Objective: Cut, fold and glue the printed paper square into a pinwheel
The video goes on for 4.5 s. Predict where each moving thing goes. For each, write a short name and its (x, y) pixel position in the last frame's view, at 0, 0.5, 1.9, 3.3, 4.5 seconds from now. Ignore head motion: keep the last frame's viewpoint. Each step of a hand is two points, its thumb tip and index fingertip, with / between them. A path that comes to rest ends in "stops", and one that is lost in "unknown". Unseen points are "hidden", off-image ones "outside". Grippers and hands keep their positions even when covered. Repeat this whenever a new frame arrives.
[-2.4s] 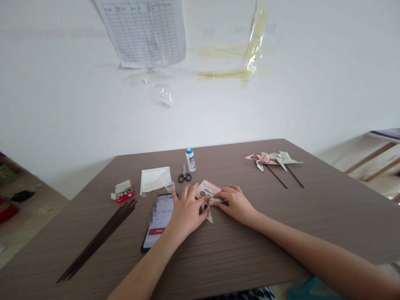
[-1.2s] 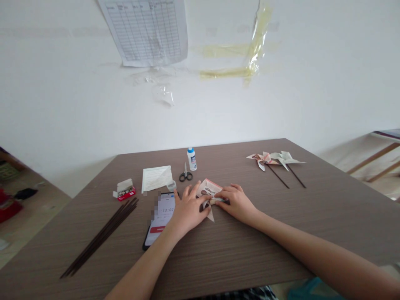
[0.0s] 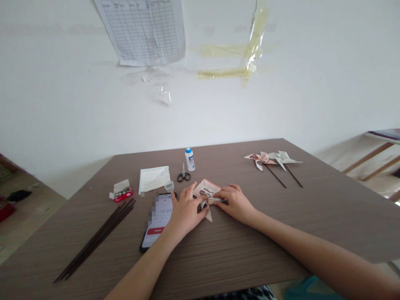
right hand: (214, 201)/(211, 200) (214, 201)/(212, 200) (214, 201)/(212, 200) (224, 193)/(211, 189) (222, 197)/(212, 196)

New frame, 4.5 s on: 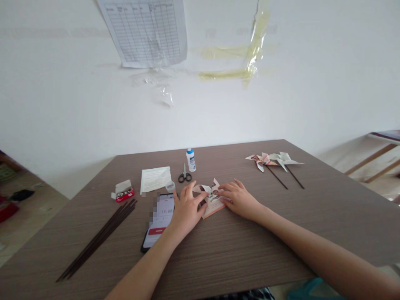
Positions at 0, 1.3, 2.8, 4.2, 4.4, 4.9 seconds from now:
white glue bottle with blue top: (191, 160) (191, 160) (197, 164) (223, 181) stops
left hand: (202, 204)/(208, 195) (195, 211)/(199, 196) (195, 212)/(195, 198) (198, 208)/(197, 196) stops
right hand: (223, 198)/(213, 196) (219, 190)/(212, 189) (194, 169)/(198, 162) (225, 185)/(226, 181) (226, 185)/(220, 182) (227, 188)/(214, 185)

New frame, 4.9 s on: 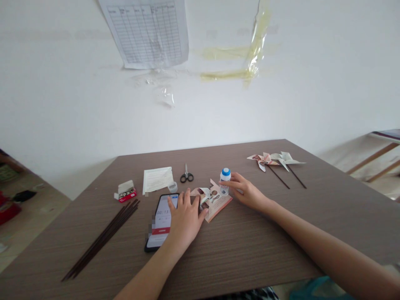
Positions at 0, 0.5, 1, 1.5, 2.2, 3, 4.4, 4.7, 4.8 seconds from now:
printed paper square (pinwheel in progress): (212, 201) (217, 203) stops
white glue bottle with blue top: (225, 182) (231, 180) (228, 182) (232, 180) (220, 188) (229, 180) (232, 181) (225, 176) (224, 175)
left hand: (202, 208)/(200, 197) (205, 211)/(204, 199) (209, 213)/(204, 199) stops
right hand: (230, 187)/(217, 185) (235, 182)/(223, 175) (231, 184)/(224, 174) (223, 186)/(227, 189) (214, 197)/(222, 197) (219, 188)/(223, 188) (227, 184)/(223, 170) (229, 181)/(222, 171) (229, 180)/(222, 171)

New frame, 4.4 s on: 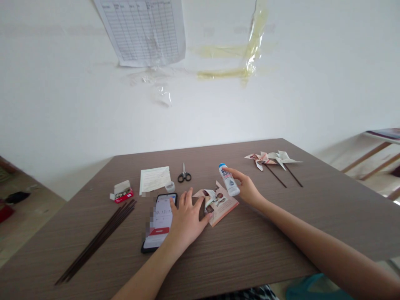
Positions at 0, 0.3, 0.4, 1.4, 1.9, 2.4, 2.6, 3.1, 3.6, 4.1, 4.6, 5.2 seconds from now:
printed paper square (pinwheel in progress): (216, 203) (216, 203) (216, 203) (207, 201) (207, 202) (207, 201) (207, 201) (209, 201) (209, 203) (210, 203) (210, 202) (209, 200)
white glue bottle with blue top: (229, 180) (222, 176) (221, 175) (203, 163) (188, 160) stops
left hand: (206, 212)/(203, 198) (206, 213)/(203, 198) (206, 213)/(203, 198) (197, 212)/(195, 198) (195, 211)/(193, 198) (195, 211)/(193, 198) (195, 211)/(193, 197) (198, 212)/(196, 198) stops
right hand: (224, 183)/(220, 170) (226, 181)/(220, 170) (226, 179)/(220, 170) (207, 164)/(197, 164) (195, 162)/(182, 160) (196, 166)/(182, 160) (200, 166)/(185, 162) (217, 184)/(208, 185) (212, 219)/(217, 215) (213, 222)/(214, 212) (214, 216)/(213, 211) (212, 218)/(211, 211)

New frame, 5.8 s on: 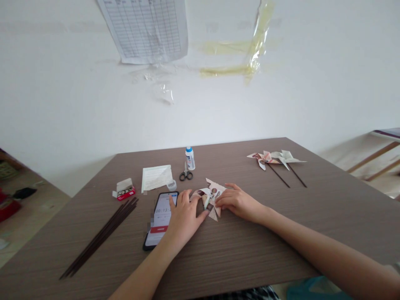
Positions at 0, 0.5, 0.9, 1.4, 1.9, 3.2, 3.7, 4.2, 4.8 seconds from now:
left hand: (201, 210)/(200, 197) (202, 212)/(199, 198) (206, 214)/(202, 200) (206, 214)/(203, 201) (208, 210)/(204, 200) (209, 213)/(213, 202) stops
right hand: (221, 205)/(214, 211) (217, 203)/(214, 208) (217, 197)/(216, 196) (217, 198)/(216, 201) (217, 198)/(216, 203) (220, 204)/(214, 202) stops

